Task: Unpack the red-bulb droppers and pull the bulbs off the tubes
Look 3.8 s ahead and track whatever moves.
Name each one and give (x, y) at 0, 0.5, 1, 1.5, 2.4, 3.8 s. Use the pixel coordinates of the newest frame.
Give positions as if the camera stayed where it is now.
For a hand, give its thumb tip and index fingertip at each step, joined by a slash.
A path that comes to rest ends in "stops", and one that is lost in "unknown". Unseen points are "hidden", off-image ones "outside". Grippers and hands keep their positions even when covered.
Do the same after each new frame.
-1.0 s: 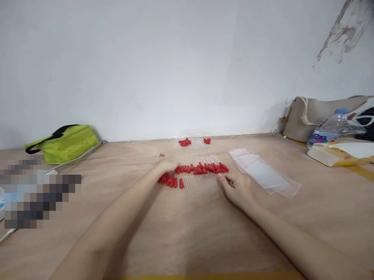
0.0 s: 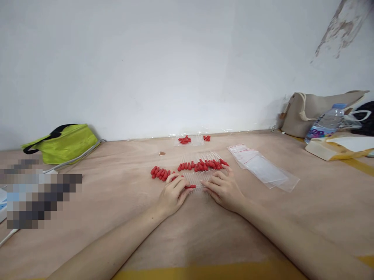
red rubber bulb: (191, 187) (194, 190) (194, 192) (183, 182) (154, 168) hidden
clear dropper tube: (203, 187) (204, 190) (205, 192) (215, 182) (219, 181) hidden
left hand: (191, 188)/(192, 187) (195, 192)/(197, 189) (193, 192)/(195, 192) (186, 187)/(190, 185) (162, 167)/(159, 168) (198, 162)/(192, 168)
right hand: (207, 187)/(202, 184) (206, 191)/(200, 189) (208, 192)/(204, 192) (214, 184)/(211, 184) (223, 177)/(219, 174) (221, 173)/(216, 173)

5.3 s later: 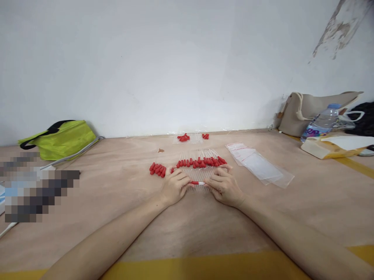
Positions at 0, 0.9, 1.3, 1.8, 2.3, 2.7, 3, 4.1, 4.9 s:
red rubber bulb: (193, 183) (180, 170) (162, 157) (163, 166) (160, 166) hidden hidden hidden hidden
clear dropper tube: (206, 184) (215, 177) (209, 171) (205, 179) (207, 179) hidden hidden hidden hidden
red rubber bulb: hidden (179, 163) (179, 163) (179, 163) (179, 163) (178, 164) (178, 163) (194, 183) (194, 183)
clear dropper tube: hidden hidden hidden hidden hidden (182, 155) (182, 155) (204, 184) (205, 186)
left hand: (194, 183)/(192, 184) (182, 172)/(185, 172) (162, 158)/(164, 153) (169, 167)/(167, 167) (170, 164)/(167, 167) (182, 160)/(175, 165) (179, 163)/(175, 167) (194, 186)/(196, 180) (187, 180)/(189, 182)
right hand: (208, 183)/(205, 184) (215, 177)/(212, 178) (213, 172)/(208, 170) (206, 179)/(205, 176) (207, 187)/(207, 176) (219, 166)/(219, 171) (219, 167)/(219, 172) (206, 185)/(203, 184) (211, 186)/(210, 188)

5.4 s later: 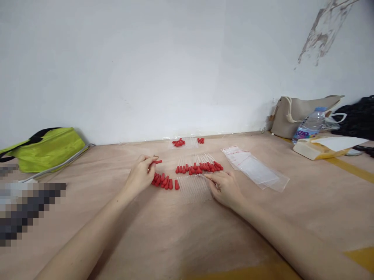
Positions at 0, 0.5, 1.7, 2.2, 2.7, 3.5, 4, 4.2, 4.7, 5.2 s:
red rubber bulb: (157, 162) (154, 164) (150, 172) hidden hidden hidden hidden hidden hidden hidden
clear dropper tube: (206, 177) (202, 183) (211, 185) hidden hidden hidden hidden hidden hidden hidden
red rubber bulb: (178, 170) (178, 170) (178, 170) (178, 170) (175, 169) (193, 188) (192, 197) (167, 176) (152, 164) (144, 168)
clear dropper tube: hidden hidden hidden hidden (180, 160) (205, 189) (204, 199) (216, 171) (210, 179) (207, 185)
left hand: (155, 164)/(160, 159) (156, 167)/(155, 164) (161, 174)/(156, 175) (177, 170)/(171, 170) (176, 167)/(173, 167) (193, 193)/(193, 184) (190, 198)/(190, 198) (167, 178)/(169, 179) (154, 165)/(151, 162) (153, 169)/(148, 169)
right hand: (210, 179)/(203, 177) (200, 187)/(200, 183) (211, 177)/(211, 174) (215, 174)/(214, 174) (218, 172)/(218, 178) (205, 190)/(202, 188) (206, 198)/(205, 198) (219, 174)/(215, 177) (213, 179)/(208, 177) (205, 186)/(206, 182)

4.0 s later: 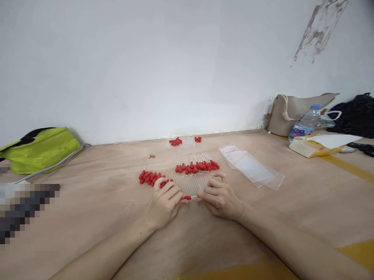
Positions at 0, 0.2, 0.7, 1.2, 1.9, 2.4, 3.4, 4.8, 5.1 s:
red rubber bulb: (187, 198) (161, 177) (148, 164) (139, 168) hidden hidden hidden hidden hidden
clear dropper tube: (199, 198) (212, 170) (206, 179) (203, 184) (209, 186) hidden hidden hidden hidden
red rubber bulb: (178, 169) (178, 169) (178, 169) (178, 169) (178, 169) (177, 168) (183, 187) (144, 168) (146, 171)
clear dropper tube: hidden hidden hidden hidden hidden (179, 160) (197, 187) (210, 178) (208, 184)
left hand: (186, 198)/(185, 198) (162, 178)/(164, 179) (149, 165)/(147, 162) (149, 169)/(144, 170) (153, 165)/(149, 168) (180, 173)/(173, 172) (181, 192)/(183, 189) (149, 170)/(146, 168) (152, 172)/(149, 171)
right hand: (202, 198)/(201, 198) (215, 174)/(211, 176) (209, 178)/(204, 177) (201, 186)/(202, 181) (209, 171)/(215, 184) (211, 169)/(214, 181) (201, 188)/(196, 184) (214, 176)/(210, 176) (209, 179)/(206, 177)

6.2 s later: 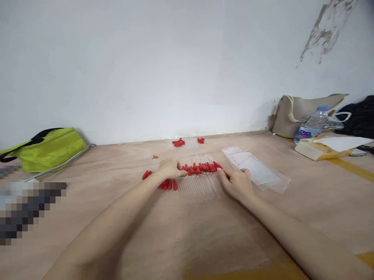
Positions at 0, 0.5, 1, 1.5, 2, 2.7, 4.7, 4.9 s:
red rubber bulb: (183, 169) (174, 168) (186, 190) (190, 197) (189, 196) (155, 169) hidden hidden
clear dropper tube: hidden (181, 159) (200, 191) (201, 198) (202, 197) (220, 179) hidden hidden
red rubber bulb: hidden (186, 168) (186, 168) (186, 168) (186, 168) (186, 168) hidden (179, 163)
left hand: (187, 173)/(181, 174) (174, 172)/(171, 173) (182, 193)/(183, 192) (189, 197)/(189, 197) (183, 195)/(188, 197) (157, 171)/(157, 164) unknown
right hand: (220, 169)/(224, 180) (218, 172)/(219, 162) (203, 195)/(197, 186) (203, 198)/(200, 197) (204, 198)/(201, 197) (224, 178)/(217, 176) (224, 172)/(221, 175) (222, 171)/(222, 161)

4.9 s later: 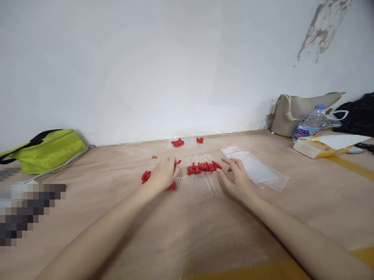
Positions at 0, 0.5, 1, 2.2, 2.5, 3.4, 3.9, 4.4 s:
red rubber bulb: (178, 163) (187, 193) (184, 201) (153, 163) (152, 162) hidden hidden hidden
clear dropper tube: (186, 158) (199, 193) (197, 201) (218, 174) (218, 177) hidden hidden hidden
red-bulb dropper: hidden (188, 167) (188, 167) (188, 167) (188, 167) (188, 166) (188, 166) (179, 164)
left hand: (177, 166)/(176, 170) (183, 196)/(185, 195) (184, 200)/(182, 201) (156, 168)/(154, 168) (159, 165)/(155, 167) (192, 172)/(186, 170) (190, 172)/(190, 171) (188, 161)/(185, 160)
right hand: (220, 171)/(221, 161) (203, 196)/(197, 190) (201, 200)/(199, 201) (221, 173)/(218, 175) (220, 174)/(216, 173) (215, 181)/(213, 175) (223, 172)/(225, 172) (222, 179)/(218, 172)

